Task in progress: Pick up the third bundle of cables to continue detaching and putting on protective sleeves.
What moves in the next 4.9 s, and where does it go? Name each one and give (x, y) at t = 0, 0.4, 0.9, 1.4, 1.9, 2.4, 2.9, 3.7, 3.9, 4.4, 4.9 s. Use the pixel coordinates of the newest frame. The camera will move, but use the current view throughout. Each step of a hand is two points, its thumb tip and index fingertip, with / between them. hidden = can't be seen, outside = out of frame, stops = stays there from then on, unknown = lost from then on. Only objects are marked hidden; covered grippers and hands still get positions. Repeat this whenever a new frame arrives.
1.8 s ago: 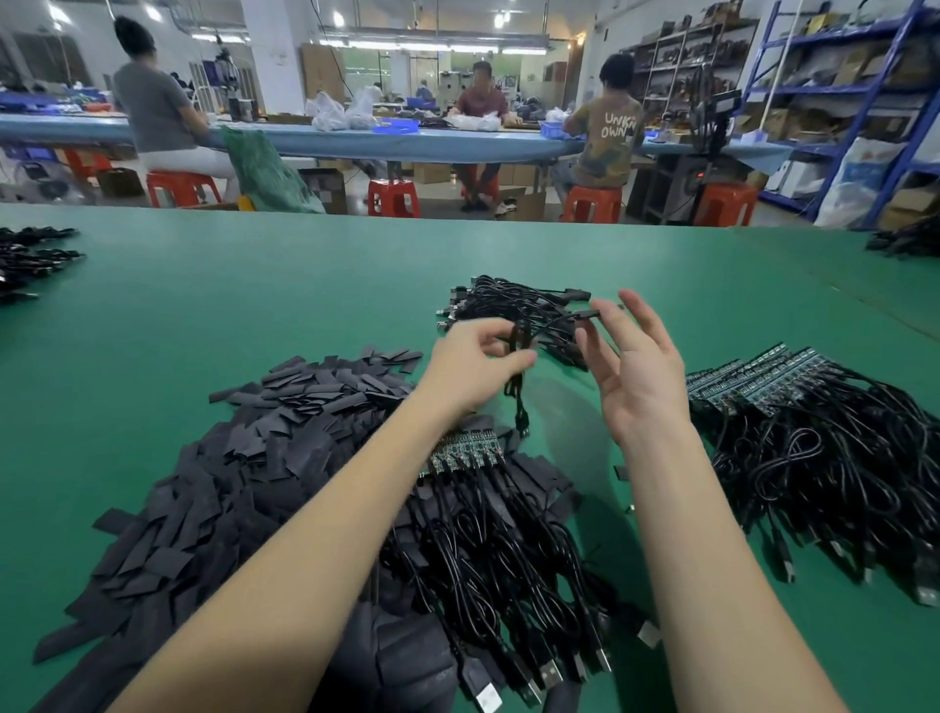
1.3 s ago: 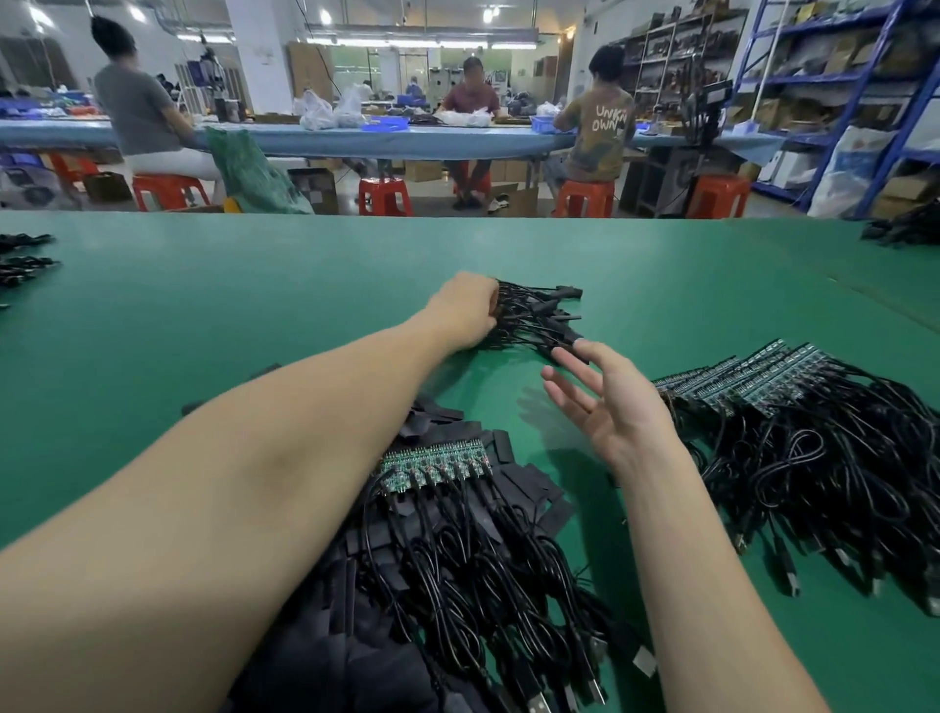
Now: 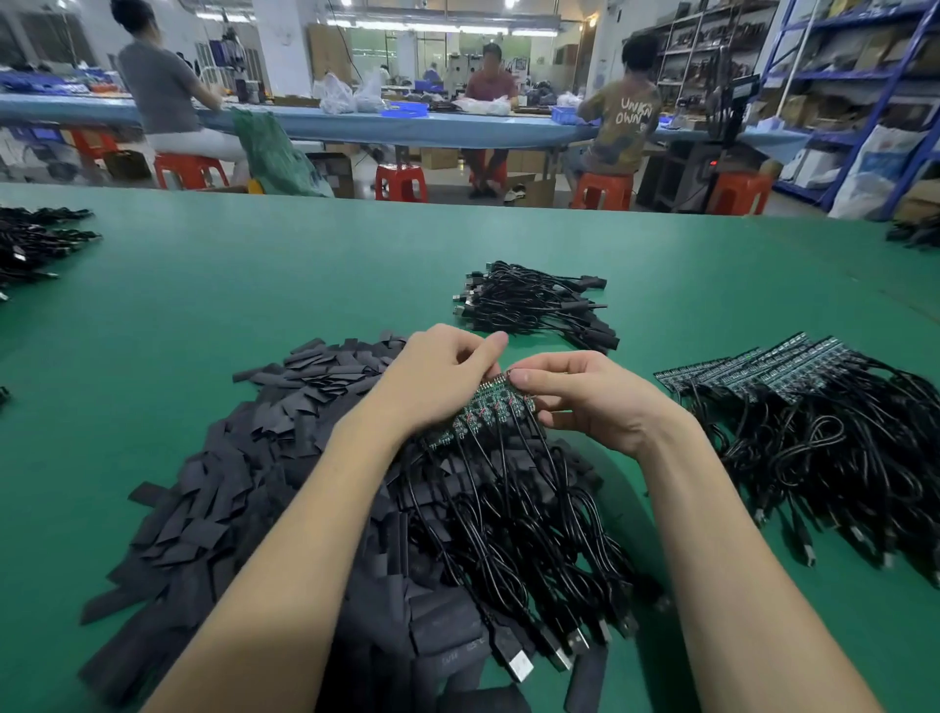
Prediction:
circuit board strip with black cables: (514, 507) (513, 505) (509, 502) (493, 521) (488, 529) stops
black USB cable with small circuit board: hidden hidden hidden (561, 469) (535, 428) (536, 423) (509, 427) (508, 441) (508, 438) (504, 440) (496, 448)
flat black protective sleeve: hidden hidden hidden hidden hidden hidden (533, 417) (555, 318) (552, 314) (561, 312) (555, 325)
left hand: (504, 333)/(483, 386) (517, 321)/(473, 375) (513, 320)/(474, 375) (501, 313)/(499, 350) (533, 365)/(524, 355) (532, 356)/(523, 348) (511, 357)/(503, 349) (528, 375)/(531, 371) (523, 375)/(525, 368) (525, 377)/(532, 376) (517, 385)/(520, 388)
right hand: (508, 381)/(503, 378) (511, 374)/(497, 372) (506, 377)/(506, 375) (525, 352)/(527, 351) (531, 321)/(537, 325) (527, 422)/(536, 417) (541, 416)/(540, 405) (552, 309)/(565, 314) (542, 310)/(557, 311) (554, 317)/(553, 305) (545, 329)/(547, 316)

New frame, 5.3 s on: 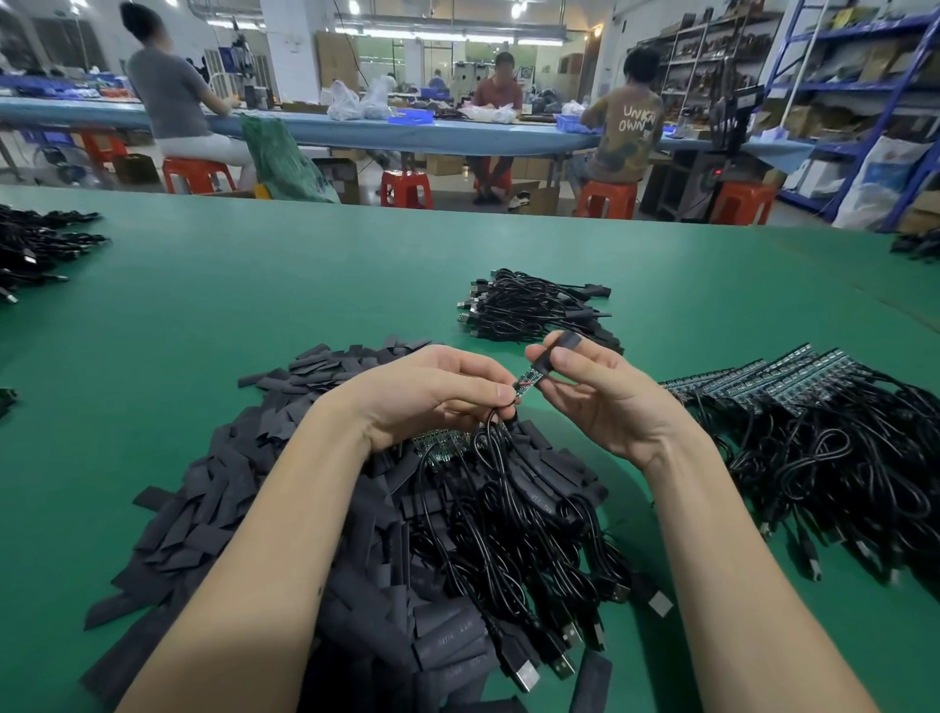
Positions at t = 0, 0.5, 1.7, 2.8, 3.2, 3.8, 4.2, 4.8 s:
black USB cable with small circuit board: (496, 459) (499, 458) (506, 445) (508, 437) (507, 436) (537, 377) (524, 319) (532, 294)
flat black protective sleeve: (555, 351) (546, 353) (555, 345) (532, 353) (533, 353) (572, 320) (597, 291) hidden
left hand: (513, 399)/(516, 404) (520, 398)/(522, 400) (533, 373)/(536, 364) (530, 371)/(524, 358) (531, 370)/(528, 356) (556, 405)/(531, 385) (534, 323)/(522, 313) (507, 296)/(511, 298)
right hand: (559, 357)/(542, 341) (541, 362)/(527, 341) (546, 344)/(537, 350) (532, 340)/(536, 322) (535, 336)/(539, 322) (576, 308)/(582, 297) (619, 312)/(624, 321) (579, 340)/(577, 344)

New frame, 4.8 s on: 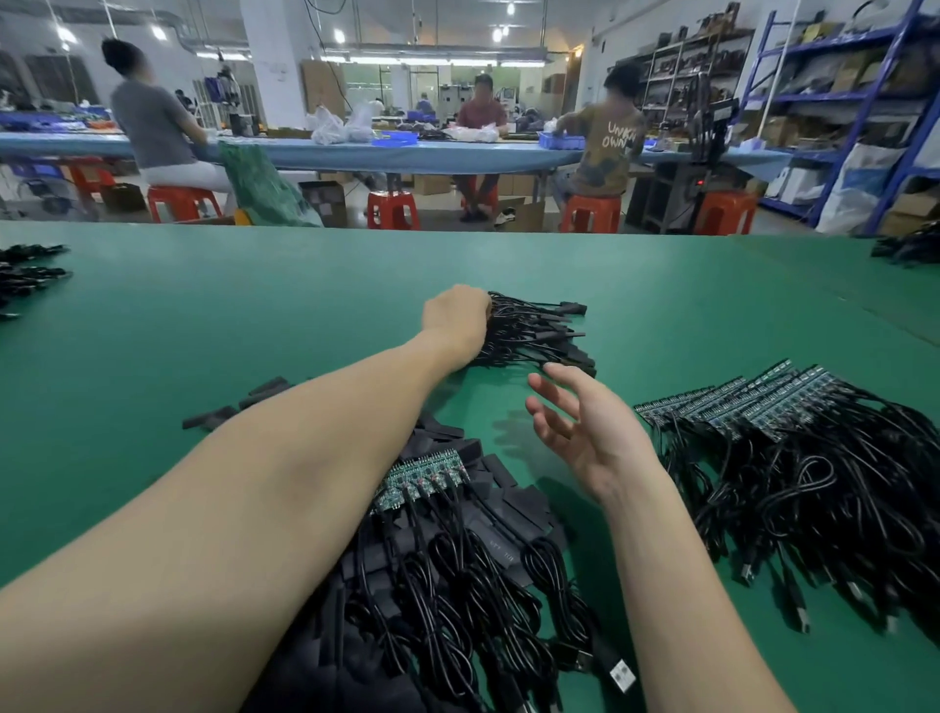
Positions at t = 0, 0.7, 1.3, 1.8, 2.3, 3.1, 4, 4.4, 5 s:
circuit board strip with black cables: (455, 585) (455, 585) (455, 585) (462, 578) (472, 557) (450, 567) (427, 589) stops
black USB cable with small circuit board: (546, 567) (546, 567) (546, 567) (559, 573) (561, 548) (542, 556) (530, 521) (514, 492) (508, 496)
left hand: (473, 319)/(478, 321) (514, 373)/(499, 337) (482, 378)/(481, 387) (459, 365)/(457, 405) (476, 406)/(476, 412) (448, 417)/(451, 424) (438, 387)/(433, 387) (476, 382)/(469, 378) (470, 390)/(464, 377)
right hand: (542, 366)/(541, 370) (519, 379)/(511, 381) (494, 403)/(487, 412) (453, 437)/(455, 428) (485, 414)/(481, 402) (466, 426)/(446, 408) (468, 385)/(473, 374) (480, 360)/(486, 362) (501, 465)/(506, 473)

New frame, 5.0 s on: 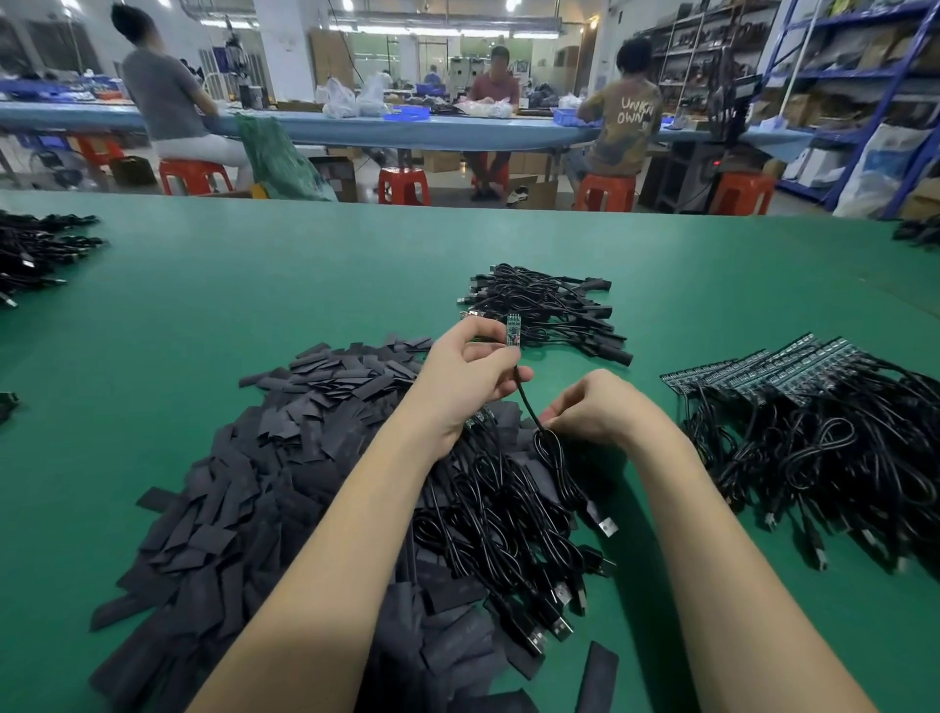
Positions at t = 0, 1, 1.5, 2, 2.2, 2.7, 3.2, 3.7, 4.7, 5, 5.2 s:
black USB cable with small circuit board: (549, 448) (533, 456) (529, 458) (527, 458) (528, 456) (535, 453) (533, 455) (539, 452) (532, 449) (533, 442) (534, 405)
flat black protective sleeve: hidden (567, 311) (566, 331) (560, 344) (547, 347) (558, 339) (553, 345) (535, 350) (519, 348) (516, 326) (529, 328)
left hand: (515, 352)/(510, 340) (527, 367)/(532, 354) (522, 377)/(521, 357) (524, 377)/(520, 359) (521, 372)/(515, 354) (529, 366)/(532, 360) (526, 367)/(531, 365) (534, 374)/(519, 362) (519, 369)/(512, 365) (513, 355)/(504, 354) (525, 346)/(519, 347)
right hand: (537, 425)/(544, 431) (561, 322)/(556, 305) (565, 336)/(556, 319) (554, 350)/(550, 329) (543, 354)/(534, 331) (551, 338)/(544, 338) (543, 349)/(536, 346) (537, 341)/(530, 326) (522, 341)/(524, 319) (521, 410)/(513, 400) (524, 383)/(525, 375)

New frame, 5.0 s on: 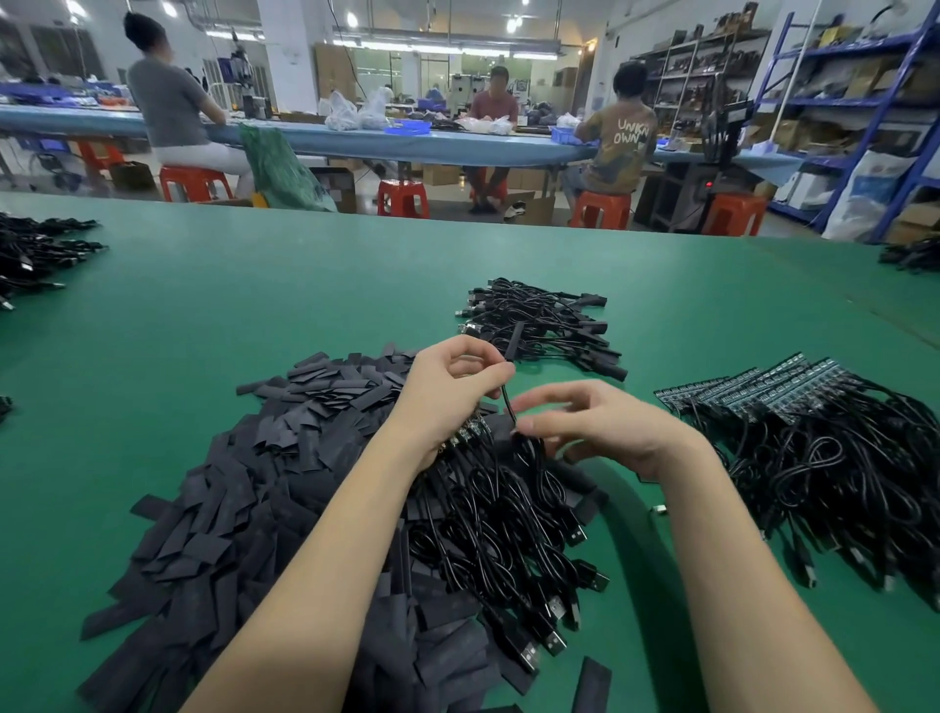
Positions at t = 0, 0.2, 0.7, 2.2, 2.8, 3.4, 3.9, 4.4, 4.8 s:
circuit board strip with black cables: (482, 532) (482, 532) (482, 532) (486, 533) (490, 504) (488, 502) (484, 503) (472, 511) (464, 531)
black USB cable with small circuit board: (529, 456) (531, 419) (558, 358) hidden hidden hidden hidden hidden hidden
black USB cable with small circuit board: hidden hidden hidden hidden hidden hidden hidden (503, 481) (497, 460)
flat black protective sleeve: (514, 341) (527, 344) (639, 332) hidden hidden hidden hidden hidden hidden
left hand: (511, 370)/(502, 368) (523, 361)/(516, 362) (547, 370)/(544, 360) (487, 375)/(494, 378) (492, 378)/(484, 377) (479, 378)/(480, 377) (469, 382)/(474, 379) (455, 374)/(450, 380) (507, 362)/(505, 362)
right hand: (518, 424)/(510, 414) (521, 397)/(522, 390) (573, 349)/(571, 348) (469, 407)/(472, 400) (499, 375)/(493, 367) (485, 371)/(475, 372) (477, 373)/(468, 377) (500, 366)/(504, 371) (509, 328)/(516, 340)

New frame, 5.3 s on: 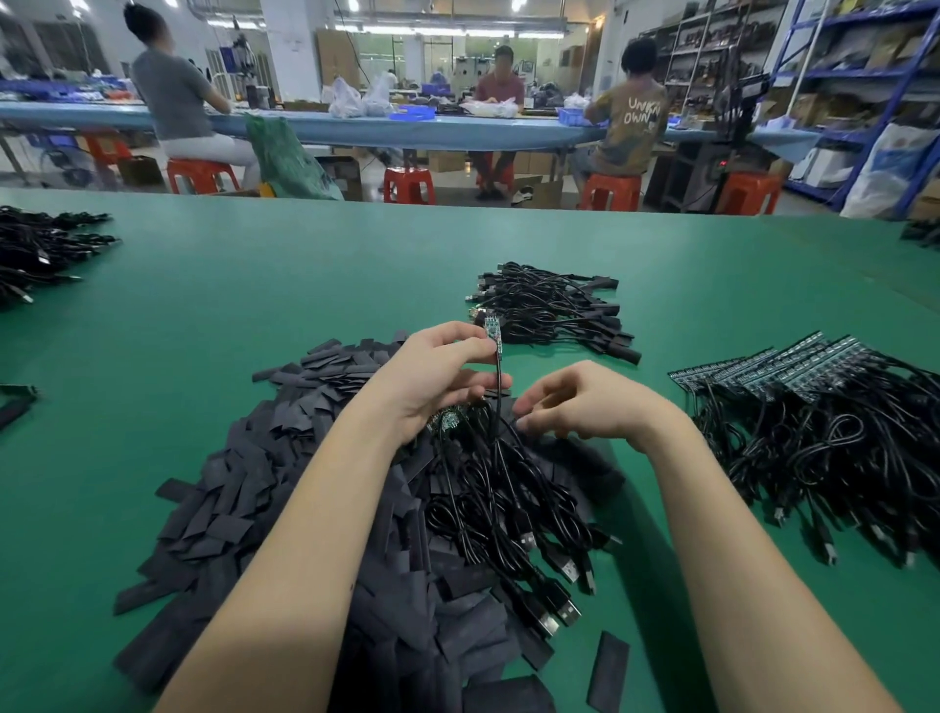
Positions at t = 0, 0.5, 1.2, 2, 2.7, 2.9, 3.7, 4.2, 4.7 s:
flat black protective sleeve: hidden (517, 368) (512, 342) (555, 306) (547, 330) (548, 330) (543, 339) (532, 346) (532, 349)
left hand: (495, 344)/(492, 339) (511, 356)/(501, 345) (501, 352)/(493, 343) (502, 359)/(505, 341) (498, 364)/(510, 353) (497, 364)/(511, 354) (506, 366)/(498, 355) (507, 361)/(494, 358) (509, 366)/(488, 360)
right hand: (517, 428)/(517, 420) (525, 360)/(523, 358) (517, 338)/(507, 332) (552, 315)/(547, 300) (549, 342)/(539, 319) (548, 346)/(539, 320) (537, 347)/(531, 328) (529, 353)/(519, 339) (526, 359)/(518, 345)

